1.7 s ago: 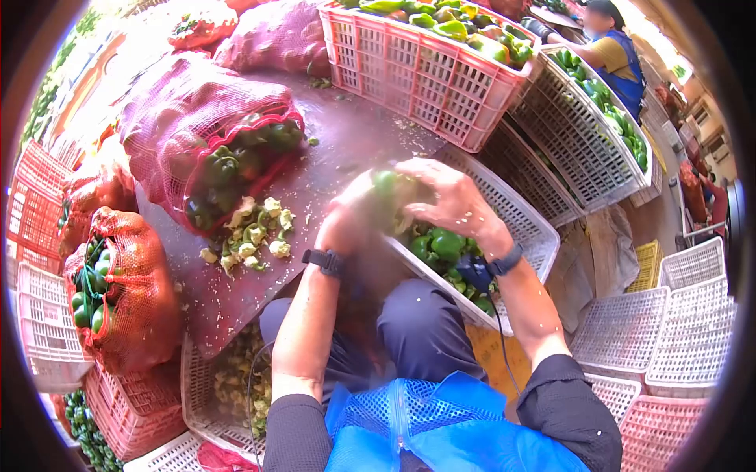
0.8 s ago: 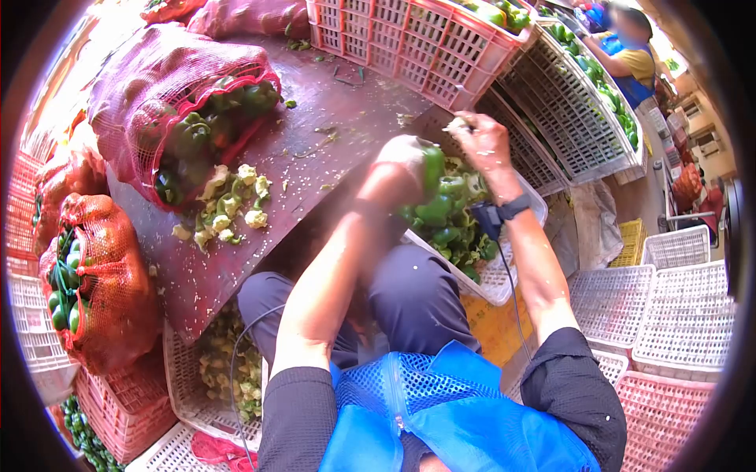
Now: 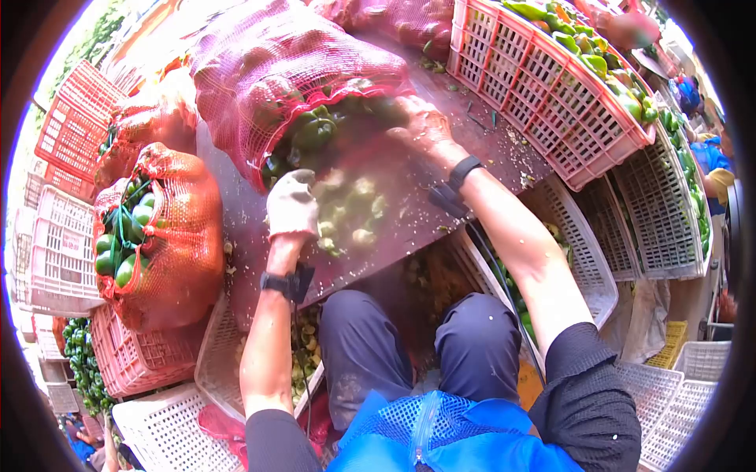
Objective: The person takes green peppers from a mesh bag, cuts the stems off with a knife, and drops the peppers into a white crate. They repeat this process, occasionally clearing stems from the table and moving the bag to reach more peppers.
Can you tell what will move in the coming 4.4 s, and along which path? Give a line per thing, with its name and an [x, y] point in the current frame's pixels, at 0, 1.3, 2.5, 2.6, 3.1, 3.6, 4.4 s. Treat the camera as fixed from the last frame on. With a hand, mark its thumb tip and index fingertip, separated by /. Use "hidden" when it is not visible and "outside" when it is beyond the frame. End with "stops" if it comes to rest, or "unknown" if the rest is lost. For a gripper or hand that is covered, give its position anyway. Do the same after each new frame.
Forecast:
curved knife: hidden [515, 149] [539, 180] [535, 179] [544, 192] [542, 200] [540, 210]
green pepper: [387, 113] [460, 192] [505, 202] [500, 204] [505, 216] [507, 215] [513, 228]
left hand: [307, 192]/[311, 175] [471, 210]/[480, 185] [496, 191]/[489, 173] [492, 194]/[488, 176] [495, 200]/[498, 186] [490, 214]/[496, 202] [488, 217]/[483, 207]
right hand: [391, 129]/[397, 98] [487, 205]/[490, 168] [514, 218]/[525, 176] [511, 220]/[518, 183] [523, 234]/[520, 207] [551, 213]/[548, 196] [528, 233]/[529, 209]

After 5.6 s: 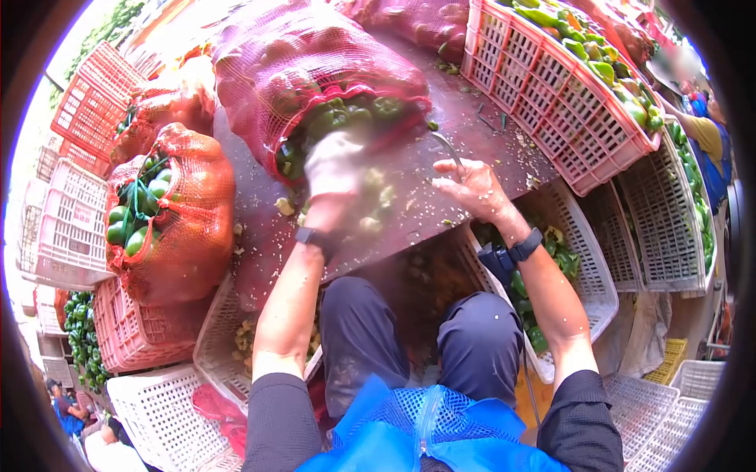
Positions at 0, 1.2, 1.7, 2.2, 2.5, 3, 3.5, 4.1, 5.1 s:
curved knife: [449, 150] [440, 138] [462, 165] [506, 152] [518, 171] [535, 174] [596, 218] hidden [565, 195]
green pepper: [334, 123] [356, 124] [425, 146] [469, 170] [480, 185] [483, 197] [477, 161] [507, 220] [530, 213]
left hand: [358, 157]/[354, 146] [336, 116]/[345, 111] [401, 137]/[415, 131] [464, 155]/[468, 145] [484, 202]/[481, 164] [478, 202]/[480, 180] [478, 156]/[482, 146] [501, 216]/[497, 205] [502, 220]/[507, 208]
right hand: [439, 186]/[439, 168] [434, 159]/[429, 168] [460, 174]/[459, 215] [483, 179]/[482, 143] [487, 201]/[490, 157] [505, 202]/[494, 180] [570, 226]/[569, 205] [515, 224]/[517, 188] [542, 208]/[549, 196]

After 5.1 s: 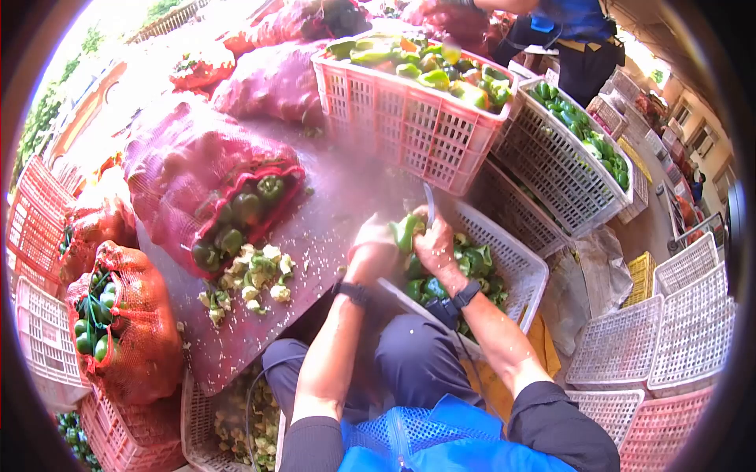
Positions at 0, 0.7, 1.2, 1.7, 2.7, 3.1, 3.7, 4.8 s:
curved knife: [430, 203] [378, 195] [329, 180] [291, 170] [341, 185] [371, 195] [467, 224] [483, 220]
green pepper: [270, 188] [270, 188] [269, 188] [277, 193] [317, 228] [354, 217] [437, 245] [461, 245]
left hand: [387, 248]/[389, 236] [387, 226]/[386, 214] [226, 255]/[227, 245] [243, 227]/[239, 216] [318, 240]/[316, 229] [324, 198]/[349, 196] [441, 258]/[437, 239] [464, 257]/[448, 247]
right hand: [413, 223]/[416, 210] [372, 231]/[370, 207] [270, 205]/[277, 173] [277, 204]/[285, 176] [342, 244]/[358, 279] [364, 220]/[358, 197] [439, 247]/[440, 238] [467, 246]/[468, 233]

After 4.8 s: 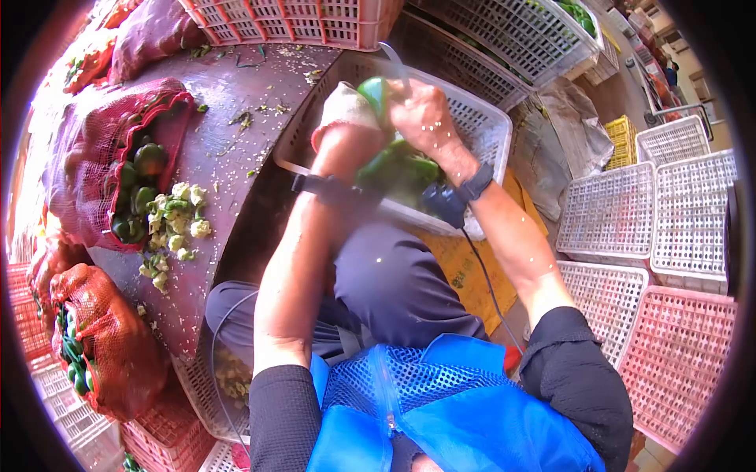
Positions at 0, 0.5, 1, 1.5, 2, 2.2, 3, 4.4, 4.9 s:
curved knife: [396, 63] [444, 70] [343, 92] [341, 119] [340, 138] [343, 138] [339, 134] [236, 58] [271, 30]
open purple mesh bag of peppers: [115, 162] [115, 162] [115, 162] [115, 162] [115, 162] [115, 162] [115, 162] [106, 166] [95, 165]
green pepper: [377, 100] [404, 132] [404, 132] hidden hidden hidden hidden hidden hidden
pile of cut pepper stems: [172, 229] [172, 229] [172, 229] [172, 229] [161, 296] [204, 350] [212, 354] stops
green pepper with an orange patch: hidden hidden hidden hidden hidden hidden hidden [251, 63] [269, 52]
left hand: [387, 114]/[364, 109] [385, 121]/[386, 104] [332, 102]/[326, 107] [181, 179]/[175, 177] [171, 267]/[172, 267] [191, 343]/[190, 344] [157, 264]/[151, 257] [128, 200]/[128, 204] [152, 181]/[153, 170]
right hand: [381, 98]/[381, 84] [416, 102]/[412, 81] [343, 119]/[337, 113] [352, 155]/[348, 125] [346, 161]/[335, 128] [347, 160]/[336, 126] [345, 158]/[336, 126] [247, 79]/[248, 52] [271, 65]/[269, 29]

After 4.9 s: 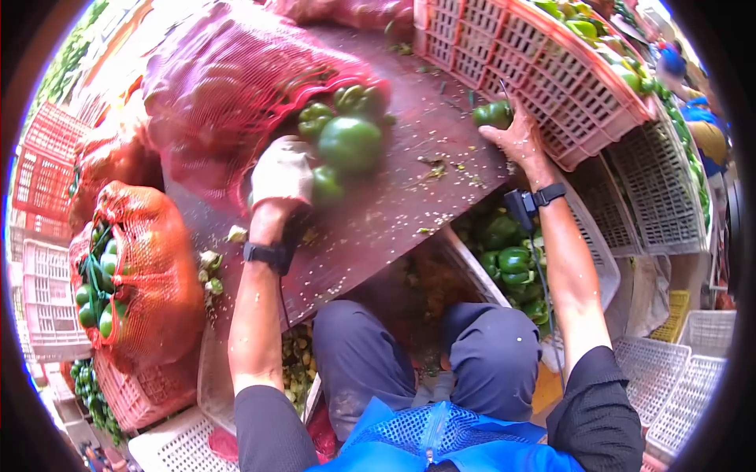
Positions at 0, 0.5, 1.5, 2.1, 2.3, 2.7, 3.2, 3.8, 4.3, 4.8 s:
curved knife: [506, 94] [524, 152] [512, 242] [532, 183] [523, 193] [509, 217] [534, 208] [562, 198] [529, 183] [548, 221]
green pepper with an orange patch: [493, 114] [475, 175] [429, 171] [498, 219] [492, 230] [481, 236] [484, 249] [489, 231] [486, 222] [514, 264]
left hand: [303, 162]/[308, 150] [464, 205]/[458, 164] [429, 200]/[424, 155] [491, 256]/[490, 208] [496, 242]/[487, 195] [483, 249]/[487, 214] [492, 232]/[501, 227] [480, 219]/[484, 216] [467, 200]/[468, 202] [385, 161]/[393, 167]
right hand: [488, 130]/[503, 92] [483, 214]/[482, 143] [521, 260]/[500, 284] [499, 266]/[525, 182] [496, 274]/[517, 196] [486, 285]/[493, 214] [497, 262]/[490, 214] [510, 234]/[504, 203] [497, 242]/[500, 201] [513, 270]/[516, 231]

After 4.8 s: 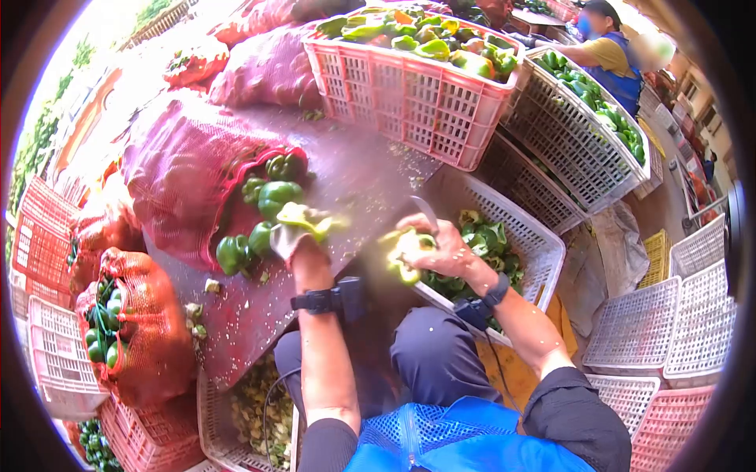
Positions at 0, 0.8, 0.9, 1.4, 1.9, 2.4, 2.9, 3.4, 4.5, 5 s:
curved knife: [426, 211] [454, 179] hidden hidden hidden hidden hidden [475, 16] hidden [365, 221]
green pepper with an orange patch: [409, 254] [430, 210] [419, 225] [396, 225] [383, 234] [313, 252] [355, 215] [455, 56] hidden hidden
green pepper: [265, 238] [265, 238] [265, 238] [265, 238] [265, 238] [265, 238] [265, 238] [256, 231] [350, 233] [346, 229]
left hand: [293, 204]/[300, 207] [422, 199]/[436, 180] [418, 202]/[433, 200] [403, 231]/[397, 218] [381, 230]/[381, 224] [317, 246]/[316, 245] [300, 248]/[308, 231] [264, 228]/[260, 221] [348, 237]/[356, 229] [354, 244]/[336, 213]
right hand: [410, 259]/[401, 228] [430, 217]/[425, 183] [421, 228]/[411, 200] [401, 221]/[397, 195] [394, 209]/[395, 192] [353, 233]/[351, 217] [361, 212]/[366, 214] [446, 45]/[453, 35] [362, 249]/[340, 212] [370, 248]/[375, 250]

